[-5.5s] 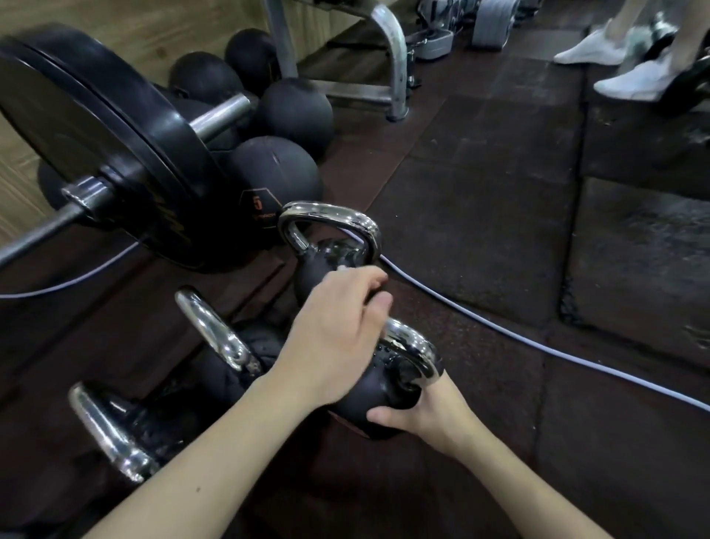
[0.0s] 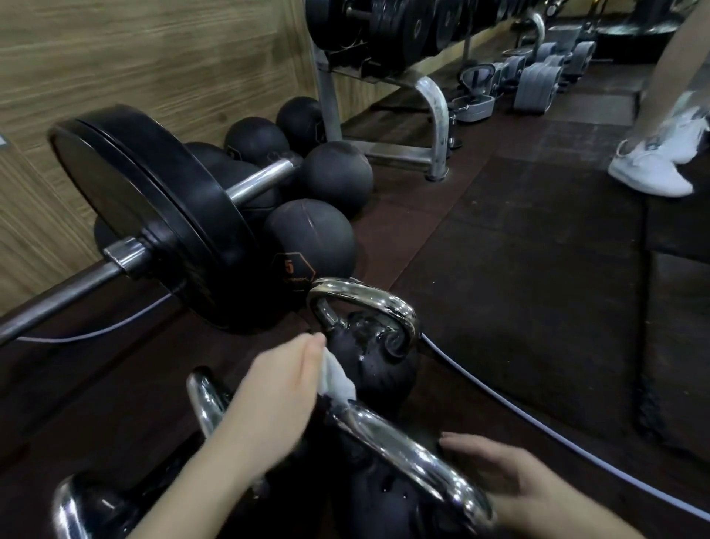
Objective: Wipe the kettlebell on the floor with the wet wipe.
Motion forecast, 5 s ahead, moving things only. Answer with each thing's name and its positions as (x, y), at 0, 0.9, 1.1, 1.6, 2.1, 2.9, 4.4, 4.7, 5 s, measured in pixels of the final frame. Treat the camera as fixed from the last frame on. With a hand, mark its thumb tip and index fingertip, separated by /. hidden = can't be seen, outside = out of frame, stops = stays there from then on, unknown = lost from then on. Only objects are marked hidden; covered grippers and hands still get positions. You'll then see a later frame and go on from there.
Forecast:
white wet wipe: hidden hidden (413, 307) hidden hidden hidden (388, 299) (336, 306) hidden

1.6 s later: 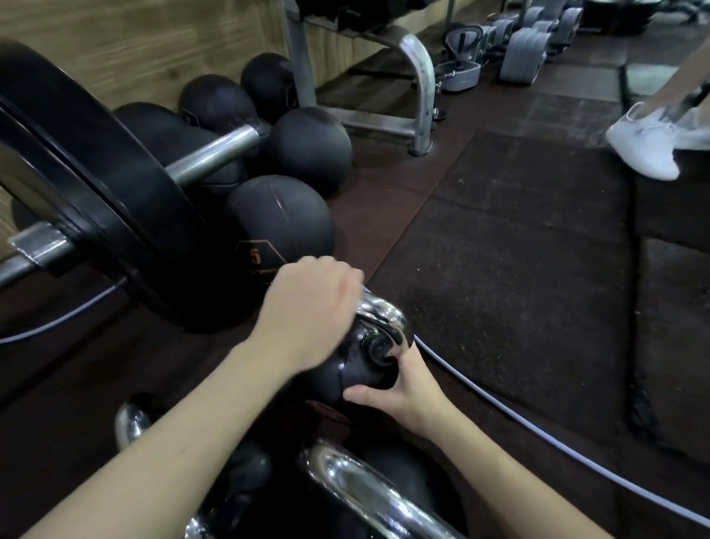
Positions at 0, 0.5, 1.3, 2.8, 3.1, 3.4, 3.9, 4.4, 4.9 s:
white wet wipe: hidden hidden hidden (373, 301) (310, 308) hidden hidden hidden (271, 293)
left hand: (345, 286)/(340, 299) (328, 276)/(329, 294) (401, 328)/(393, 316) (399, 337)/(397, 325) (294, 268)/(306, 289) (314, 264)/(317, 279) (337, 290)/(334, 297) (422, 330)/(396, 334) (258, 273)/(271, 288)

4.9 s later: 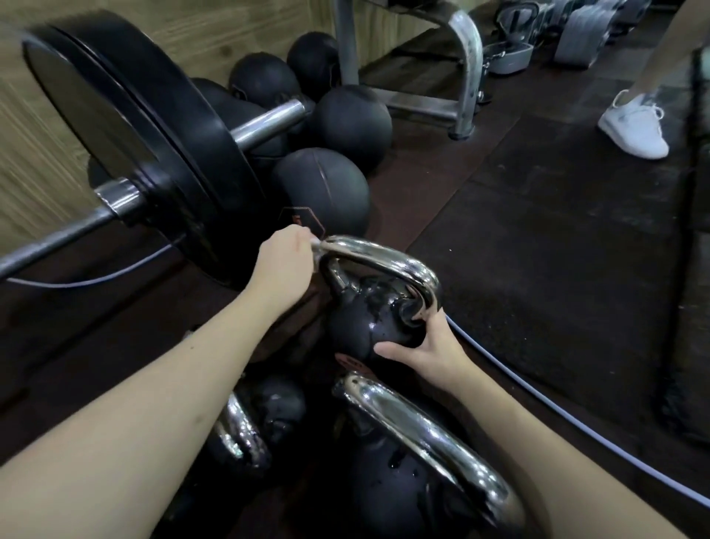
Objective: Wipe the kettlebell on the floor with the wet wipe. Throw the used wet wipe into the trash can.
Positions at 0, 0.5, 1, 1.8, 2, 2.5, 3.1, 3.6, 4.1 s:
white wet wipe: (316, 251) (31, 388) hidden hidden hidden hidden hidden hidden hidden
left hand: (308, 230)/(315, 248) outside unknown
right hand: (376, 348)/(397, 290) (389, 382)/(396, 352) outside unknown

